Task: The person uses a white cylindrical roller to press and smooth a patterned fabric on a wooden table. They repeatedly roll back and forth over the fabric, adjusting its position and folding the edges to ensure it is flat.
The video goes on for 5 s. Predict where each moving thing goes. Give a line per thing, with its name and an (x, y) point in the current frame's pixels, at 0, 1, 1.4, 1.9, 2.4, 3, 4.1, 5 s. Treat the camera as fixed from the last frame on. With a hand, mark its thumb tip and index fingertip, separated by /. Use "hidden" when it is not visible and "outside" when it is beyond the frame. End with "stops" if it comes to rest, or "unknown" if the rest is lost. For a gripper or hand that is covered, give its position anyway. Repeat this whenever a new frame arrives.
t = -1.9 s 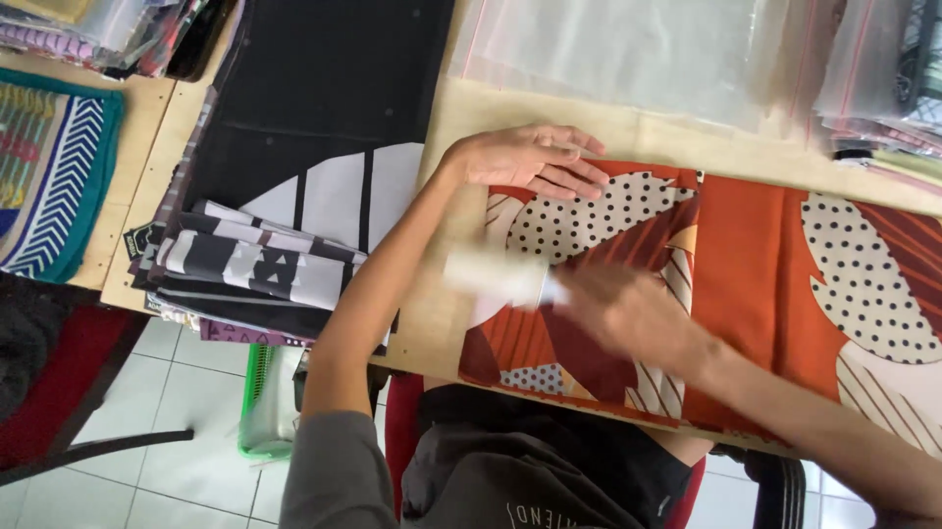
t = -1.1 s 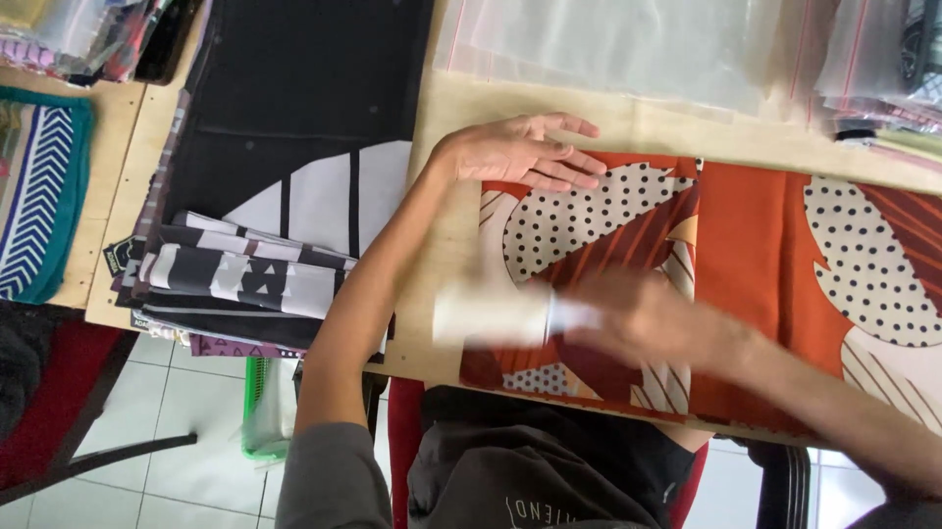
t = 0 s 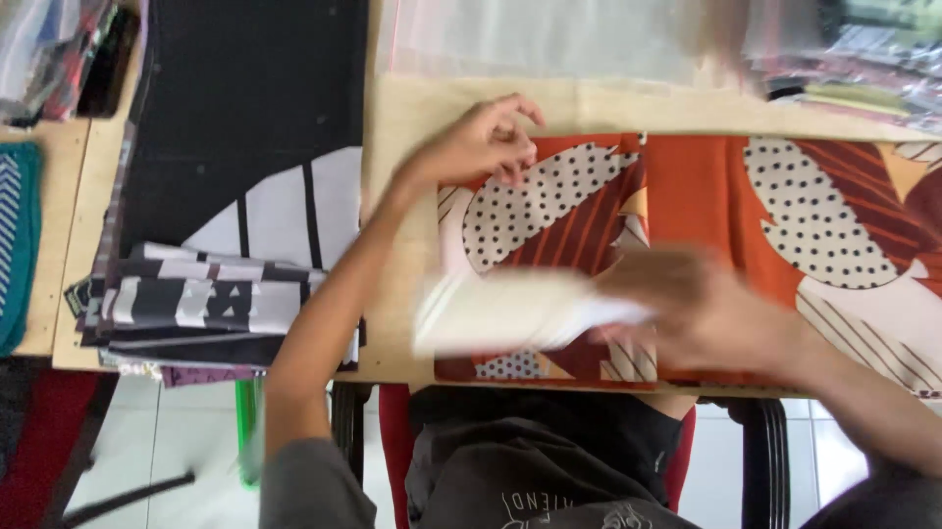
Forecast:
white lint roller: (533, 309) (605, 230) (663, 136) (610, 411) (616, 371) (623, 396) (709, 328) outside
left hand: (535, 141)/(546, 135) (610, 403)/(684, 380) (634, 322)/(661, 290) (617, 201)/(655, 182) (618, 201)/(656, 181) (617, 202)/(652, 177) (655, 323)/(674, 239) (659, 326)/(678, 243)
right hand: (602, 339)/(599, 302) (648, 240)/(649, 223) (697, 177)/(695, 153) (668, 408)/(663, 394) (674, 384)/(660, 354) (683, 429)/(670, 386) (738, 402)/(714, 386) outside

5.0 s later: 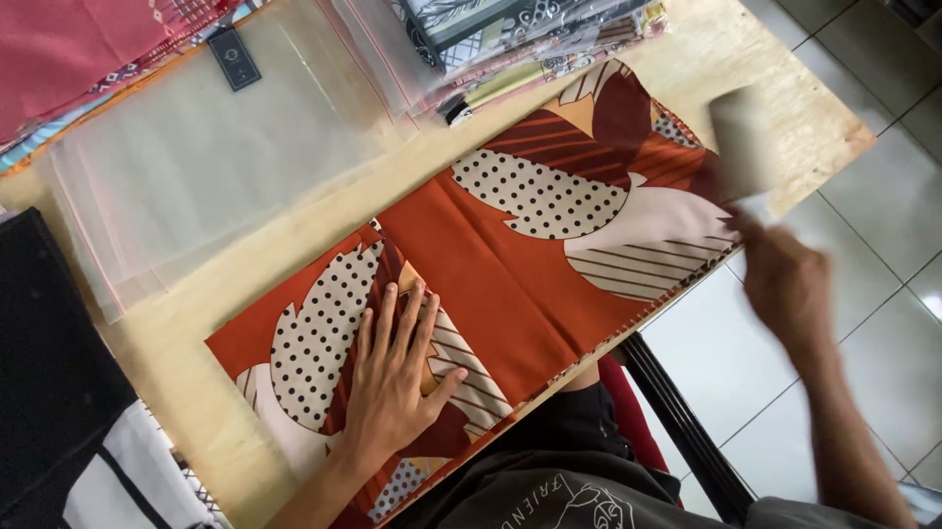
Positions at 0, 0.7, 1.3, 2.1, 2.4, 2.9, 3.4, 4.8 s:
white lint roller: (743, 165) (459, 277) (421, 255) (440, 196) (392, 295) (361, 259) (241, 327) (241, 342)
left hand: (467, 369)/(435, 293) (470, 385)/(459, 321) (482, 412)/(495, 400) (509, 441)/(514, 368) (508, 442)/(513, 368) (500, 440)/(514, 375) (510, 434)/(516, 374) (453, 448)/(456, 385)
right hand: (741, 238)/(717, 224) (547, 302)/(532, 301) (471, 297)/(450, 293) (493, 245)/(476, 235) (456, 255)/(412, 261) (409, 251)/(398, 237) (294, 314)/(287, 298) (292, 330)/(268, 310)

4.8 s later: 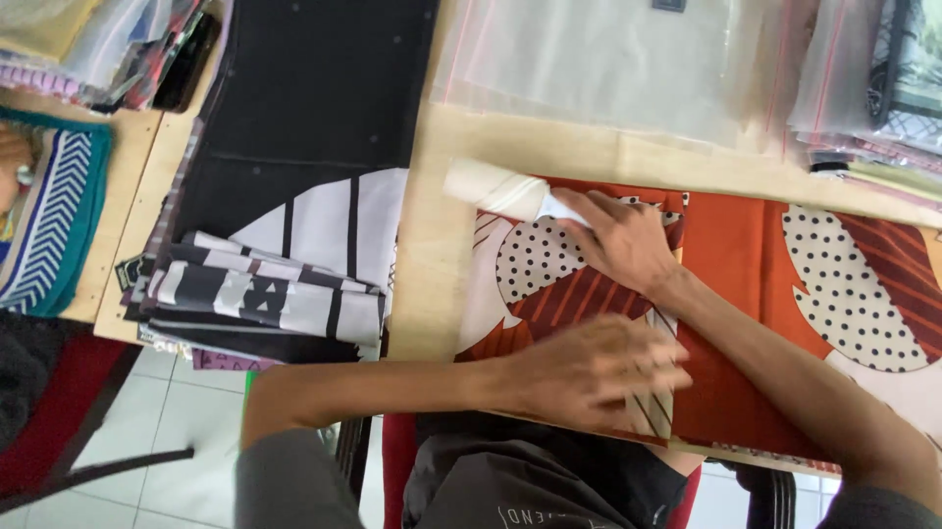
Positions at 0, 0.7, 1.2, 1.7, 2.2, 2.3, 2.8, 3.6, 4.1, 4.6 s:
white lint roller: (518, 197) (529, 206) (532, 182) (543, 161) (550, 155) (549, 156) (555, 150) (521, 222) (520, 174) (553, 141)
left hand: (643, 423)/(684, 380) (577, 359)/(585, 280) (579, 358)/(587, 280) (578, 357)/(586, 281) (495, 214)/(509, 195) (497, 211)/(510, 197) (496, 173)/(497, 172) (566, 389)/(588, 328) (567, 399)/(589, 334) (552, 259)/(577, 246)
right hand: (562, 221)/(556, 191) (577, 218)/(565, 202) (574, 212)/(565, 190) (584, 196)/(576, 167) (596, 190)/(587, 164) (596, 189)/(587, 163) (600, 184)/(591, 160) (570, 228)/(557, 207) (565, 205)/(552, 180) (600, 194)/(594, 166)

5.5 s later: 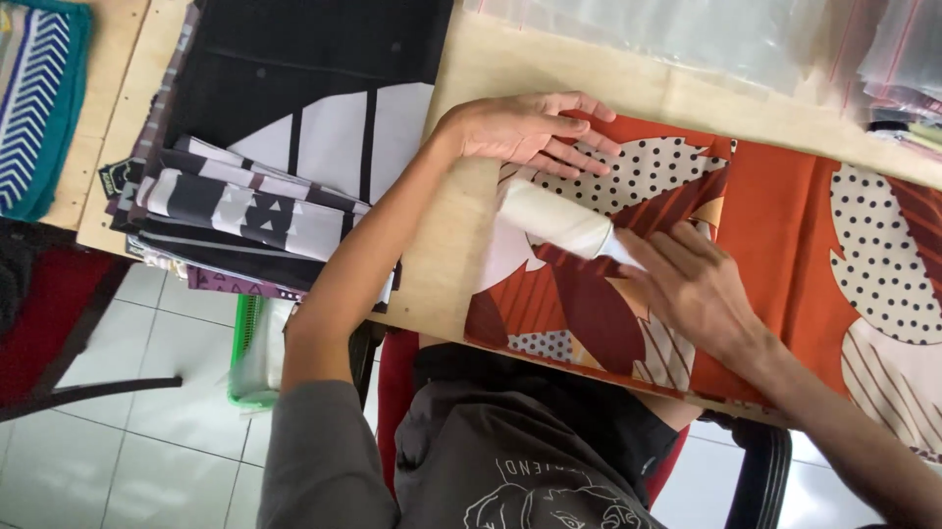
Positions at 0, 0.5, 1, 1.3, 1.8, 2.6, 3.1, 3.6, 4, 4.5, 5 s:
white lint roller: (575, 229) (593, 249) (593, 273) (538, 420) (534, 389) (568, 344) (800, 365) (712, 166) (666, 282) (709, 176) (562, 124)
left hand: (589, 131)/(615, 125) (585, 128)/(613, 125) (591, 128)/(618, 124) (592, 132)/(616, 126) (592, 132)/(616, 126) (561, 276)/(562, 227) (607, 361)/(618, 326) (632, 423)/(700, 374) (625, 424)/(698, 376) (625, 432)/(701, 383) (599, 385)/(640, 335)
right hand: (620, 278)/(619, 244) (641, 305)/(636, 270) (639, 330)/(639, 308) (597, 431)/(577, 398) (584, 413)/(573, 370) (573, 421)/(549, 429) (771, 432)/(802, 439) (760, 198)/(755, 173) (730, 295)/(725, 270) (762, 208)/(753, 176) (621, 134)/(605, 126)

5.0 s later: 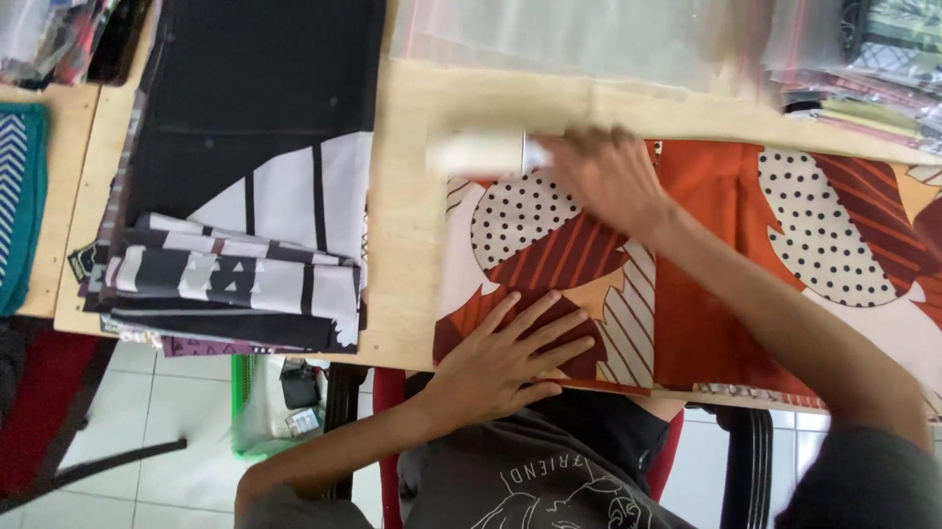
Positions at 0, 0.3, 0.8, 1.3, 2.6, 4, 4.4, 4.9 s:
white lint roller: (499, 153) (479, 183) (489, 91) (504, 232) (487, 372) (538, 294) (494, 245) (456, 78)
left hand: (567, 397)/(598, 342) (566, 397)/(594, 342) (555, 382)/(584, 337) (510, 141)/(535, 134) (495, 146)/(524, 141) (498, 152)/(525, 142) (570, 384)/(591, 325) (535, 351)/(521, 292)
right hand: (554, 154)/(539, 148) (533, 190)/(529, 176) (539, 126)/(531, 104) (556, 247)/(548, 226) (540, 375)/(516, 350) (601, 299)/(571, 289) (546, 248)/(538, 229) (512, 112)/(508, 91)

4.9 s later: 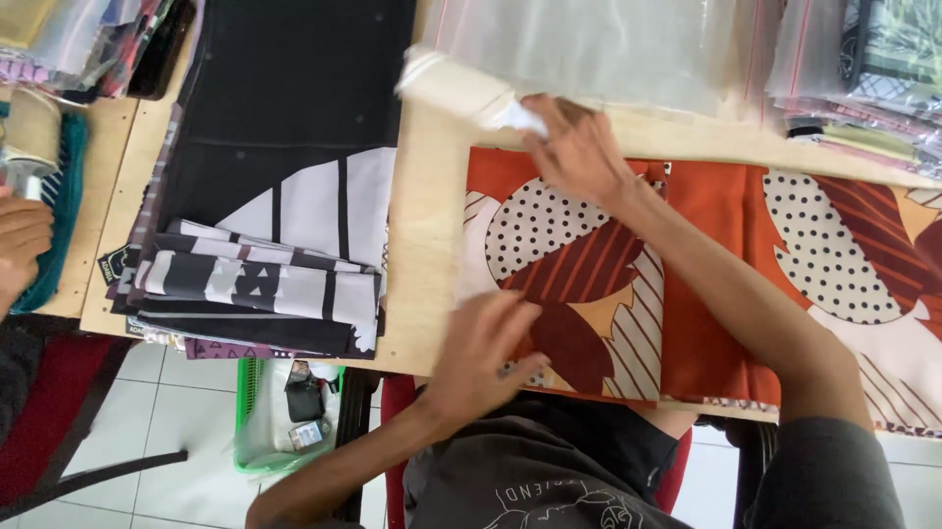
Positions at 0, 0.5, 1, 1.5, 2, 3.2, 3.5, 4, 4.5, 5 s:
white lint roller: (474, 98) (412, 242) (398, 227) (629, 164) (694, 351) (764, 223) (746, 205) (740, 210) (705, 229) (719, 228)
orange leaf-patterned fabric: (712, 284) (712, 284) (713, 286) (740, 285) stops
left hand: (546, 358)/(533, 302) (480, 315)/(456, 332) (466, 314)/(448, 340) (637, 346)/(642, 308) (667, 282)/(660, 276) (630, 167)/(627, 161) (630, 166)/(626, 156) (654, 172)/(674, 161) (664, 163)/(667, 166) (669, 164)/(684, 155)
right hand: (525, 131)/(523, 112) (460, 201)/(464, 206) (451, 189)/(464, 191) (643, 261)/(685, 203) (698, 436)/(672, 438) (773, 304)/(740, 292) (755, 287)/(722, 271) (707, 286)/(709, 282) (654, 304)/(672, 307) (694, 302)/(685, 294)

